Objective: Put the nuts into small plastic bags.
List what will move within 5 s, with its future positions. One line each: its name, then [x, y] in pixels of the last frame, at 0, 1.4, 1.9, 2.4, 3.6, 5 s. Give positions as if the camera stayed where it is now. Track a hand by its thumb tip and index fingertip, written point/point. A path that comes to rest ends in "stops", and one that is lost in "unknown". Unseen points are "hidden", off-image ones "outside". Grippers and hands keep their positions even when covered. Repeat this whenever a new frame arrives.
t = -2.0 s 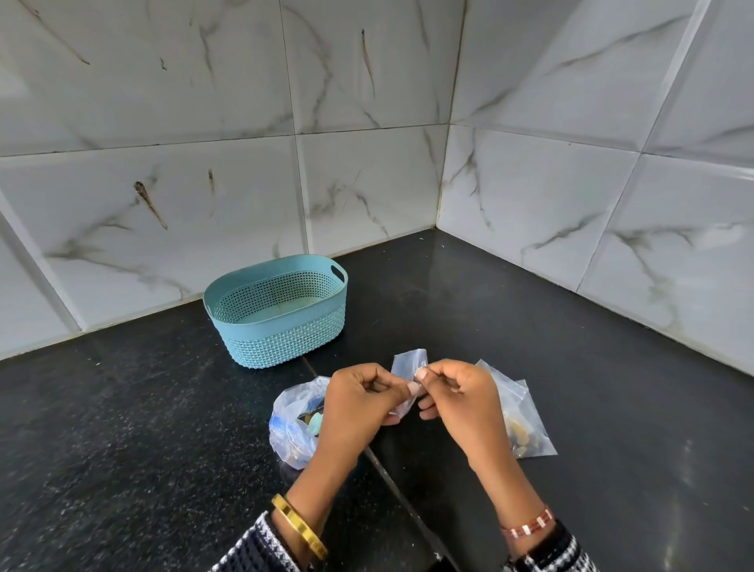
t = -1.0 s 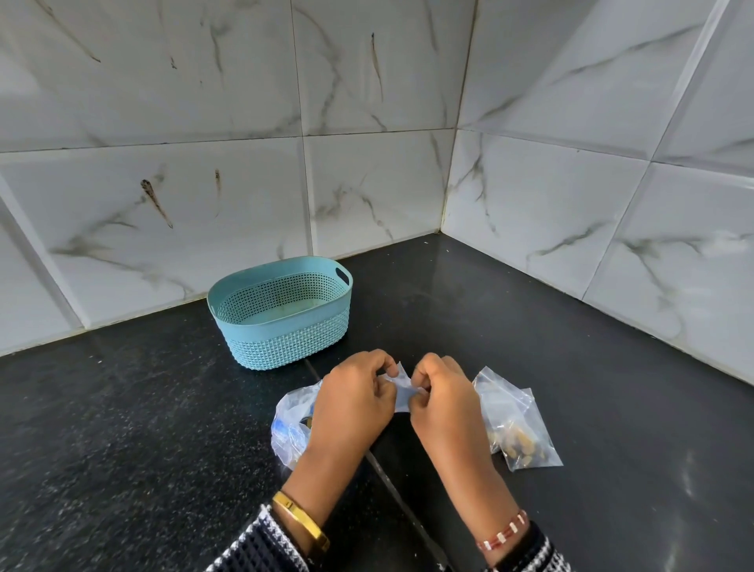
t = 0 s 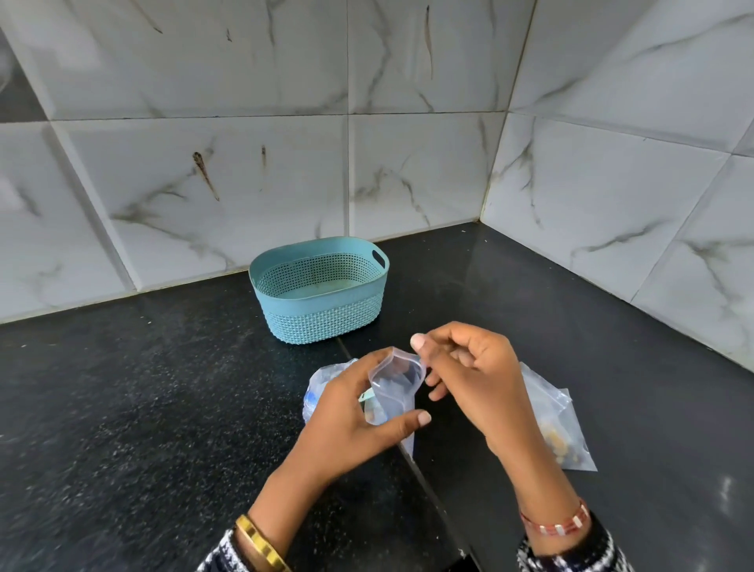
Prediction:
small clear plastic bag: [396, 389] [308, 441] [318, 424] [326, 432] [325, 421] [318, 422]
mint green measuring spoon: [366, 395] [352, 396] [362, 388] [360, 399] [381, 384] [352, 365]
left hand: [431, 417]/[412, 354] [331, 454]/[321, 407] [344, 435]/[331, 392] [342, 434]/[340, 399] [339, 422]/[335, 388] [340, 427]/[329, 391]
right hand: [413, 338]/[412, 350] [362, 383]/[352, 378] [375, 384]/[366, 373] [370, 382]/[364, 379] [402, 380]/[395, 386] [379, 361]/[365, 354]

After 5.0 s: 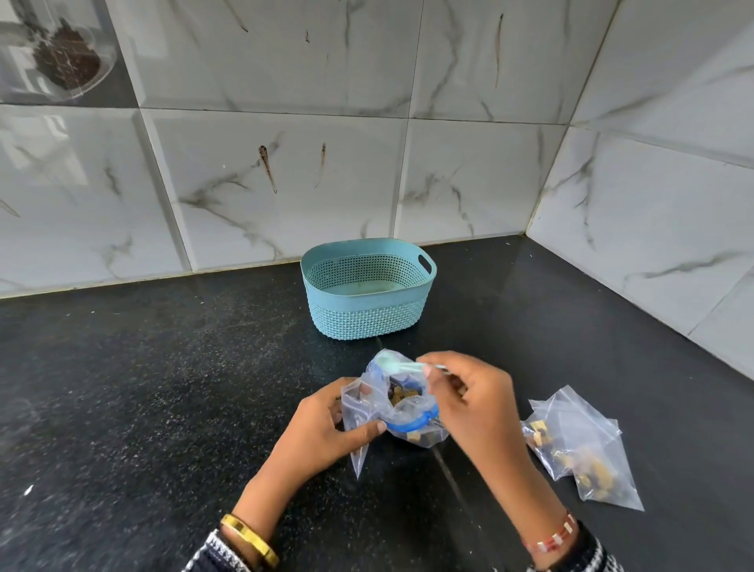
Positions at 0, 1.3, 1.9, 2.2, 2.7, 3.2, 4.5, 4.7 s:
small clear plastic bag: [362, 419] [370, 415] [368, 416] [368, 417] [365, 418] [366, 411] [378, 403] [380, 405]
mint green measuring spoon: [411, 368] [406, 399] [425, 387] [414, 377] [377, 381] [399, 383] [430, 388] [424, 381]
left hand: [382, 427]/[375, 390] [385, 422]/[382, 388] [388, 426]/[377, 380] [391, 425]/[378, 377] [386, 424]/[378, 383] [385, 424]/[376, 386] [397, 415]/[387, 371] [399, 418]/[388, 372]
right hand: [430, 366]/[416, 357] [418, 392]/[410, 395] [447, 386]/[438, 387] [439, 374]/[425, 373] [410, 381]/[393, 366] [416, 378]/[406, 372] [442, 387]/[433, 387] [435, 379]/[425, 381]

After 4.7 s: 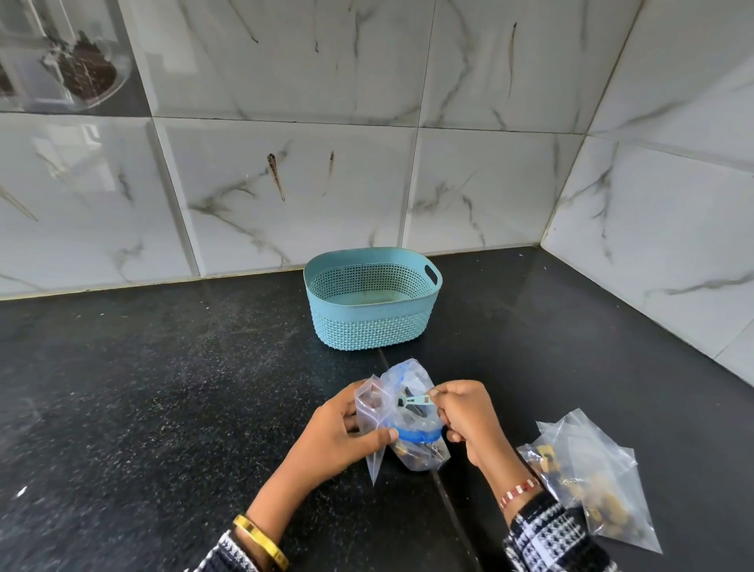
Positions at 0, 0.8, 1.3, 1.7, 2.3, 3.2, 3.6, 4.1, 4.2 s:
small clear plastic bag: [375, 421] [371, 424] [371, 429] [371, 428] [367, 439] [369, 462] [373, 456] [384, 451] [387, 450]
mint green measuring spoon: [417, 400] [432, 391] [396, 397] [385, 382] [423, 408] [442, 410] stops
left hand: [395, 436]/[385, 386] [394, 436]/[380, 383] [396, 437]/[385, 384] [394, 437]/[387, 394] [392, 449]/[381, 393] [389, 443]/[373, 419] [383, 431]/[375, 419] [392, 426]/[390, 420] [393, 424]/[390, 418]
right hand: [436, 395]/[424, 397] [459, 388]/[447, 389] [421, 378]/[407, 375] [416, 397]/[397, 380] [439, 395]/[431, 401] [392, 443]/[385, 432] [408, 422]/[405, 422] [411, 424]/[409, 427] [411, 424]/[410, 426]

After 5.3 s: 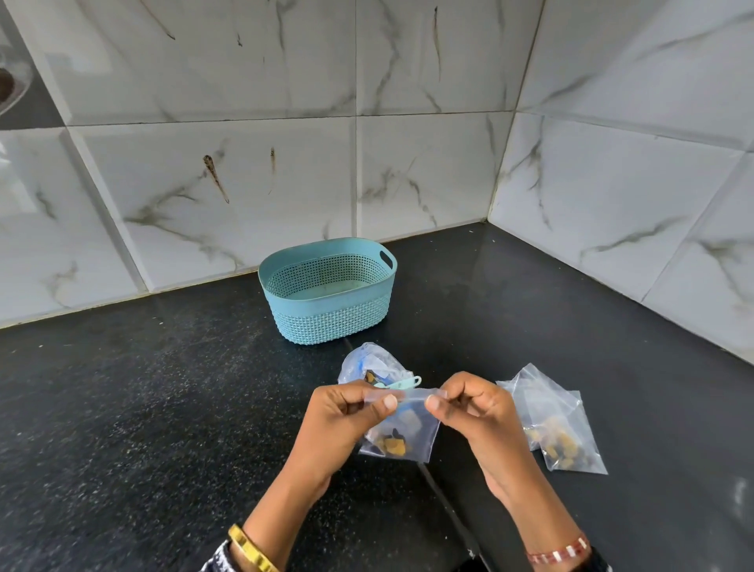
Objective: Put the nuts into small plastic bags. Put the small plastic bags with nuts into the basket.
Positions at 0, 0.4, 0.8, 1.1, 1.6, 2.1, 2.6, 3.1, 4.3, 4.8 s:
small clear plastic bag: [402, 425] [447, 420] [521, 421] [576, 434] [582, 442] stops
large blue-zip bag of nuts: [373, 380] [373, 380] [373, 380] [373, 380] [373, 380] [373, 380] [373, 380] [382, 394] [379, 395] [371, 401]
mint green measuring spoon: [402, 383] [402, 383] [402, 383] [402, 383] [402, 383] [402, 383] [402, 383] [394, 379] [429, 366] [421, 384]
left hand: [395, 402]/[405, 397] [435, 395]/[446, 389] [496, 393]/[500, 404] [540, 404]/[551, 417] [539, 413]/[537, 416] [531, 406]/[536, 407] [482, 373]/[494, 371] [357, 345]/[362, 338] [353, 366]/[349, 349] [345, 394]/[357, 369]
right hand: [421, 399]/[435, 415] [470, 405]/[474, 410] [539, 406]/[551, 417] [589, 407]/[590, 418] [576, 400]/[576, 414] [568, 389]/[574, 383] [495, 358]/[498, 347] [399, 368]/[402, 356] [418, 380]/[425, 395] [392, 393]/[390, 402]

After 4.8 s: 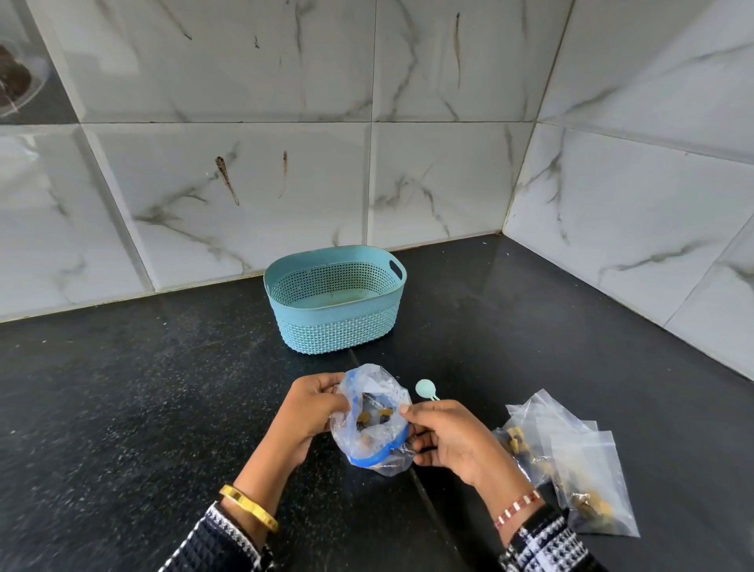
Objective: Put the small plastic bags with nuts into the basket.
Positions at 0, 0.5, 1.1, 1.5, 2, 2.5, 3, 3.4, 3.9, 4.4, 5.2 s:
large blue-zip bag of nuts: [373, 420] [378, 425] [362, 414] [360, 406] [363, 416] [358, 416] [349, 410] [367, 410] [367, 397] [368, 392] [359, 375]
left hand: [346, 411]/[361, 385] [346, 404]/[363, 406] [307, 405]/[316, 394] [323, 404]/[341, 396] [314, 400]/[310, 404] [299, 387]/[303, 389] [334, 361]/[339, 360] [368, 446]/[349, 391] [353, 441]/[342, 419] [345, 437]/[338, 422] [342, 429]/[339, 417]
right hand: [395, 412]/[393, 422] [395, 407]/[407, 409] [389, 398]/[391, 390] [385, 418]/[391, 406] [403, 404]/[416, 405] [413, 394]/[415, 386] [360, 413]/[362, 405] [338, 396]/[353, 385] [332, 383]/[367, 383] [335, 369]/[352, 363] [326, 347]/[335, 346]

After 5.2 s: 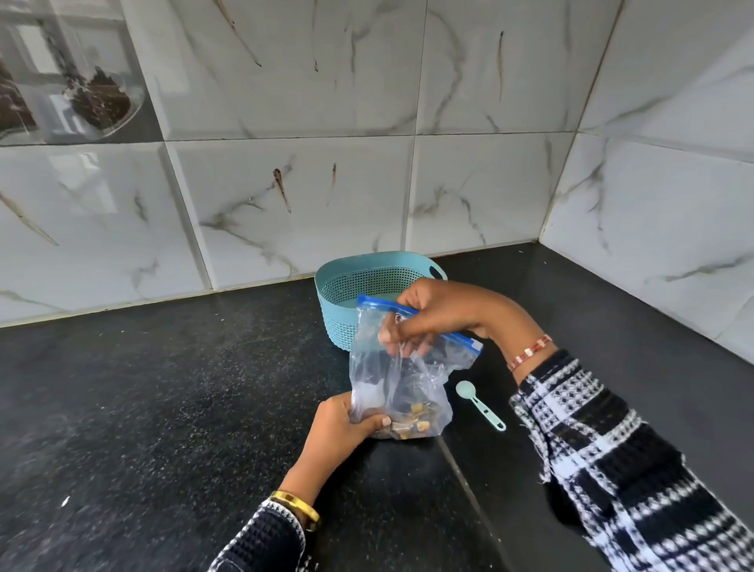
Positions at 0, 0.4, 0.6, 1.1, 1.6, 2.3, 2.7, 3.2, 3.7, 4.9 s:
large blue-zip bag of nuts: [403, 373] [405, 368] [402, 364] [400, 361] [405, 360] [405, 365] [407, 368] [403, 352] [399, 359] [402, 360]
left hand: [388, 422]/[385, 411] [388, 416]/[385, 406] [387, 414]/[385, 402] [387, 415]/[386, 404] [390, 416]/[385, 411] [369, 304]/[350, 285] [464, 298]/[455, 288] [445, 269]/[442, 270] [451, 284]/[443, 282] [405, 299]/[395, 284]
right hand: [382, 342]/[388, 342] [391, 277]/[404, 287] [433, 338]/[433, 324] [452, 321]/[452, 312] [451, 313]/[453, 308] [448, 317]/[446, 318] [443, 324]/[436, 331] [413, 389]/[417, 409] [412, 383]/[410, 396] [471, 298]/[467, 294]

